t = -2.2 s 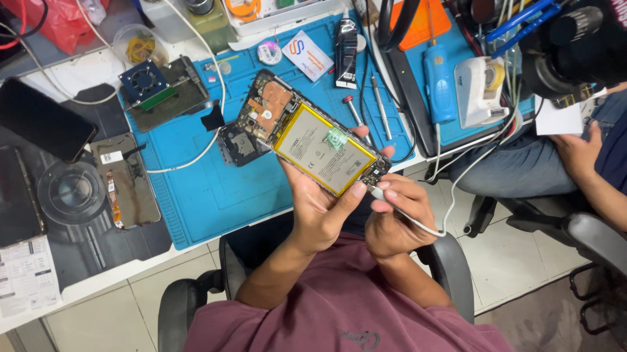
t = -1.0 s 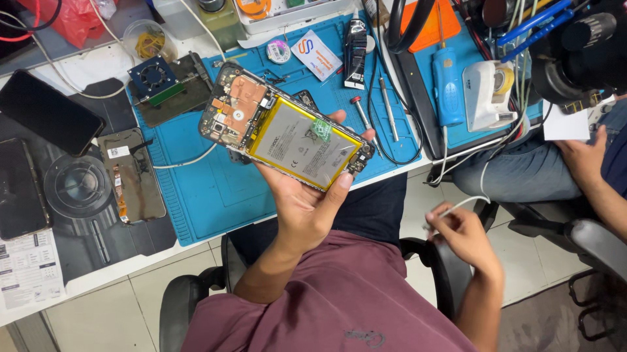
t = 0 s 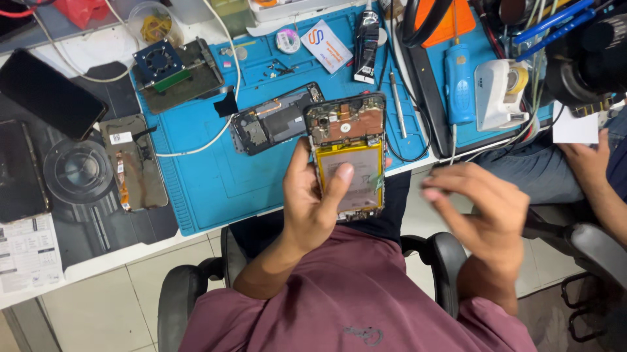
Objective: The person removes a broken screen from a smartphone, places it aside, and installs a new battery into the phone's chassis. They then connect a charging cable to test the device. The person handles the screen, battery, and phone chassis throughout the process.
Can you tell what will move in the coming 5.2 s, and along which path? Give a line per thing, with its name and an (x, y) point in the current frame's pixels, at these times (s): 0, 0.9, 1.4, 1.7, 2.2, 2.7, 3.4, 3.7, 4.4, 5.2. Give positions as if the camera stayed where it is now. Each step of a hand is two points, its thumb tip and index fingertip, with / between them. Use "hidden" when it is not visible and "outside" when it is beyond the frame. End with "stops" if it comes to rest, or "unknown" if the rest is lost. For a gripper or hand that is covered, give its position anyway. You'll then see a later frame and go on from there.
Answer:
opened smartphone with yellow-edged battery: (348, 156) (355, 177) (347, 179) (342, 172) (329, 157) (318, 152) (323, 178) (317, 163) (342, 130) (333, 125)
left hand: (350, 168)/(344, 136) (363, 178)/(353, 159) (354, 175)/(347, 160) (344, 161)/(350, 142) (329, 139)/(334, 120) (313, 149)/(312, 124) (327, 180)/(328, 156) (314, 160)/(302, 140) (374, 185)/(309, 104) (363, 172)/(293, 120)
right hand: (422, 190)/(432, 177) (384, 202)/(403, 178) (377, 207)/(393, 184) (373, 206)/(390, 181) (373, 200)/(386, 175) (370, 180)/(375, 171) (369, 173)/(372, 168) (372, 179)/(377, 173) (382, 189)/(399, 171) (378, 183)/(386, 176)

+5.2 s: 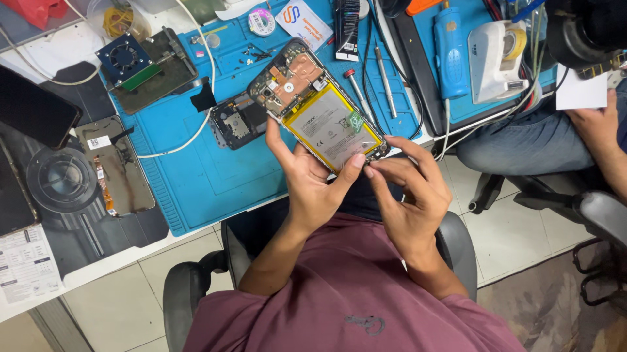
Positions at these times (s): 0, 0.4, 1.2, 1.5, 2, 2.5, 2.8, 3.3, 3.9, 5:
opened smartphone with yellow-edged battery: (319, 110) (328, 121) (330, 138) (325, 139) (311, 128) (309, 105) (319, 103) (333, 101) (343, 105) (320, 114)
white charging cable: hidden hidden hidden hidden hidden hidden hidden hidden (456, 177) (467, 223)
left hand: (354, 157)/(278, 108) (358, 165)/(293, 131) (362, 173)/(299, 156) (360, 173)/(296, 155) (347, 168)/(266, 139) (329, 141)/(267, 101) (338, 142)/(280, 96) (352, 144)/(292, 88) (368, 162)/(299, 78) (370, 173)/(281, 100)
right hand: (371, 168)/(379, 160) (377, 162)/(383, 158) (378, 161)/(383, 153) (380, 161)/(382, 155) (405, 179)/(405, 165) (459, 149)/(472, 133) (469, 126)/(479, 123) (457, 137)/(456, 138) (428, 218)/(423, 216) (400, 197)/(420, 196)

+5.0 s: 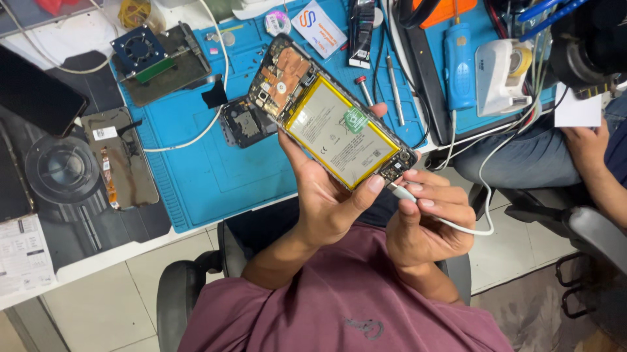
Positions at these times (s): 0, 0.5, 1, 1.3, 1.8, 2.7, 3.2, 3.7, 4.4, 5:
opened smartphone with yellow-edged battery: (332, 117) (324, 123) (321, 120) (318, 122) (313, 120) (315, 120) (313, 120) (297, 104) (307, 97) (313, 97)
white charging cable: (470, 231) (464, 225) (457, 219) (457, 218) (447, 212) (445, 207) (441, 198) (412, 172) (452, 163) (450, 165)
left hand: (379, 178)/(294, 101) (376, 175)/(303, 106) (375, 168)/(305, 104) (373, 171)/(301, 104) (367, 169)/(294, 104) (366, 172)/(289, 104) (366, 167)/(283, 103) (353, 155)/(268, 94) (361, 156)/(292, 87) (362, 160)/(292, 83)
right hand: (405, 202)/(424, 202) (398, 194)/(416, 195) (396, 184)/(410, 186) (394, 186)/(408, 188) (378, 188)/(397, 176) (379, 184)/(396, 172) (379, 182)/(396, 160) (370, 183)/(390, 180) (372, 163)/(387, 149) (368, 167)/(386, 155)

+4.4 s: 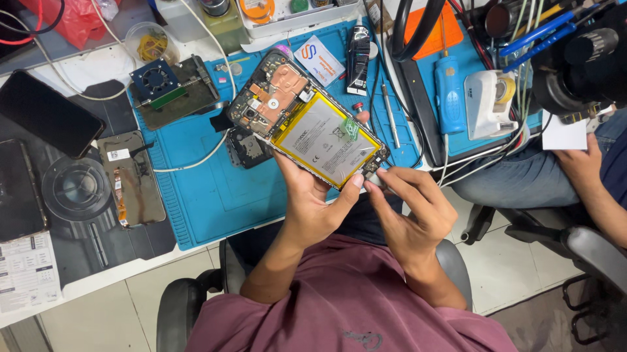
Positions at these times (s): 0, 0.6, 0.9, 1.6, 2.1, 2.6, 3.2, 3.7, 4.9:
white charging cable: (446, 183) (444, 185) (444, 185) (446, 184) (447, 184) (447, 184) (448, 184) (448, 183) (414, 224)
left hand: (359, 176)/(294, 111) (359, 180)/(294, 108) (359, 179)/(293, 107) (361, 181)/(301, 113) (356, 177)/(290, 106) (357, 178)/(286, 107) (362, 177)/(298, 112) (361, 177)/(302, 113) (357, 182)/(309, 112)
right hand: (369, 183)/(384, 169) (366, 186)/(382, 175) (366, 187)/(383, 175) (369, 188)/(385, 179) (370, 186)/(382, 175) (370, 188)/(383, 175) (372, 187)/(386, 174) (372, 188)/(385, 176) outside

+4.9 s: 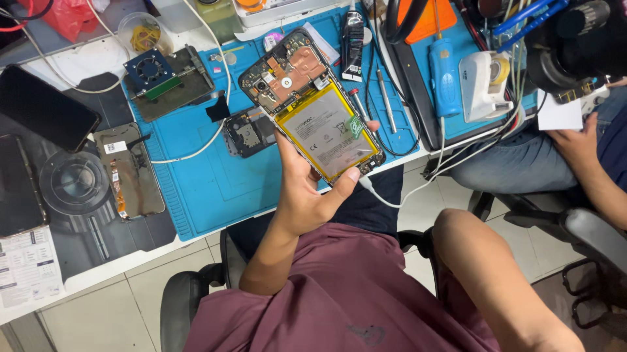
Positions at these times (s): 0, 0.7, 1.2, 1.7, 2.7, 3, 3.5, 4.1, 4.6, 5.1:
opened smartphone with yellow-edged battery: (312, 111) (308, 113) (308, 112) (311, 111) (333, 127) (328, 128) (337, 126) (352, 123) (376, 123) (344, 115)
left hand: (355, 168)/(306, 99) (353, 164)/(307, 103) (353, 172)/(304, 103) (355, 174)/(305, 107) (368, 173)/(324, 126) (366, 173)/(317, 125) (374, 173)/(324, 120) (389, 177)/(347, 109) (405, 175)/(370, 105) (371, 169)/(321, 117)

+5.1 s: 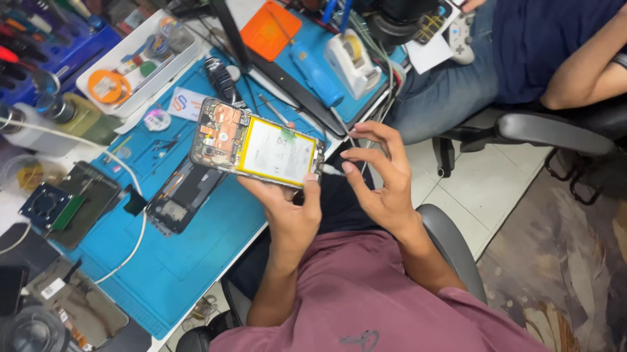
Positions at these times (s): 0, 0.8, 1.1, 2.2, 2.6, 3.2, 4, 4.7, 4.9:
opened smartphone with yellow-edged battery: (260, 145) (268, 173) (249, 160) (221, 146) (235, 144) (242, 149) (255, 149) (257, 182) (268, 189)
white charging cable: (338, 173) (338, 173) (338, 173) (353, 155) (357, 157) (353, 156) (358, 154) (355, 159) (356, 165)
left hand: (309, 177)/(241, 156) (315, 184)/(247, 174) (301, 179)/(224, 160) (276, 158)/(200, 138) (284, 160)/(213, 133) (298, 170)/(224, 139) (310, 172)/(238, 141) (297, 172)/(236, 165) (304, 171)/(268, 149)
right hand: (345, 164)/(344, 156) (330, 166)/(322, 157) (324, 174)/(327, 159) (323, 167)/(323, 162) (339, 171)/(328, 165) (314, 170)/(307, 154) (321, 171)/(322, 146) (312, 166)/(308, 153) (315, 170)/(308, 158)

